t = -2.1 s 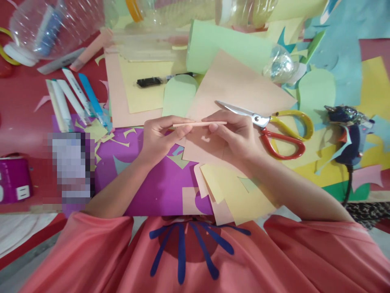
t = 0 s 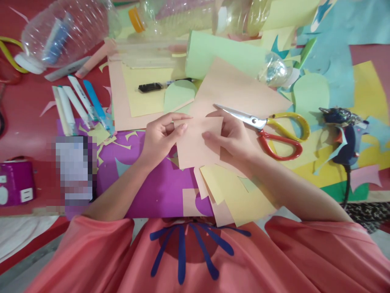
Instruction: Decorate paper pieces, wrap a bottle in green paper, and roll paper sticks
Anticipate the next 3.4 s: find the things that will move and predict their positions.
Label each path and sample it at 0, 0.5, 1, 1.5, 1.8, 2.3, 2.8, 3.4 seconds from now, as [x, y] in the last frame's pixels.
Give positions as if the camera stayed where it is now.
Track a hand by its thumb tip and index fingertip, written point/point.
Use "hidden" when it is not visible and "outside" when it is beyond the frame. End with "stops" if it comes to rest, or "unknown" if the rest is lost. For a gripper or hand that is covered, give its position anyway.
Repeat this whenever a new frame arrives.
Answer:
small peach paper square: [199, 142] [197, 147] [197, 140] [198, 133] [197, 133] [198, 129] [196, 134] [197, 129]
left hand: [188, 127]/[191, 122] [185, 127]/[192, 123] [186, 133]/[195, 125] [196, 132]/[195, 129] [195, 132]/[197, 131] [192, 127]/[193, 125] [197, 136]/[197, 134] [193, 129]/[191, 129]
right hand: [202, 135]/[203, 126] [208, 129]/[198, 126] [204, 130]/[199, 127] [201, 133]/[199, 131] [202, 133]/[198, 135] [204, 129]/[200, 127] [202, 136]/[195, 137] [204, 127]/[203, 126]

